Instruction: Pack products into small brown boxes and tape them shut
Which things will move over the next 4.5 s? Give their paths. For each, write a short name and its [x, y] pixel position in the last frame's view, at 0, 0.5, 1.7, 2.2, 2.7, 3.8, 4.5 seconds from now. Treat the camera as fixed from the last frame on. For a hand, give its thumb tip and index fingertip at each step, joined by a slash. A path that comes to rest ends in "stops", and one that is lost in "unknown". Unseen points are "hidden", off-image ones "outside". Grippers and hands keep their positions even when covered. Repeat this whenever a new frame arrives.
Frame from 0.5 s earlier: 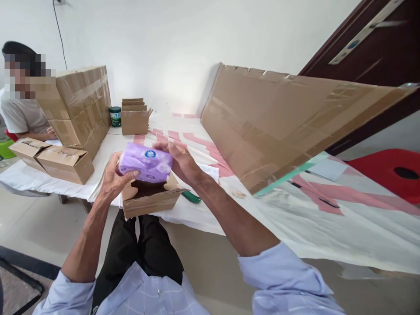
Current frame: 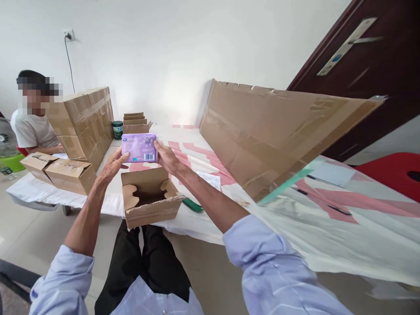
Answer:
purple tissue pack: [139, 148] [140, 156] [125, 148] [128, 161] hidden hidden hidden
open small brown cardboard box: [151, 199] [151, 199] [151, 199] [148, 179] hidden hidden [127, 143]
left hand: [131, 153]/[133, 149] [135, 159]/[134, 163] [122, 154]/[119, 146] [127, 163]/[124, 161] [127, 189]/[125, 188] unknown
right hand: [152, 138]/[144, 146] [150, 146]/[144, 154] [163, 176]/[162, 170] [160, 175]/[165, 178] unknown

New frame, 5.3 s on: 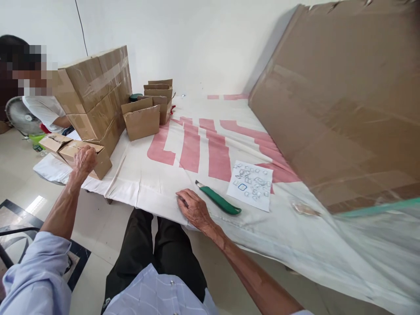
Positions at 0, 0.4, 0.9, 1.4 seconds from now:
taped small brown cardboard box: [87, 159] [111, 168] [133, 173] [160, 186]
left hand: [94, 155]/[97, 158] [125, 162]/[128, 164] [109, 158]/[110, 157] [132, 193]/[130, 175]
right hand: [180, 198]/[174, 197] [180, 199]/[174, 197] [178, 199]/[173, 196] [196, 188]/[187, 182]

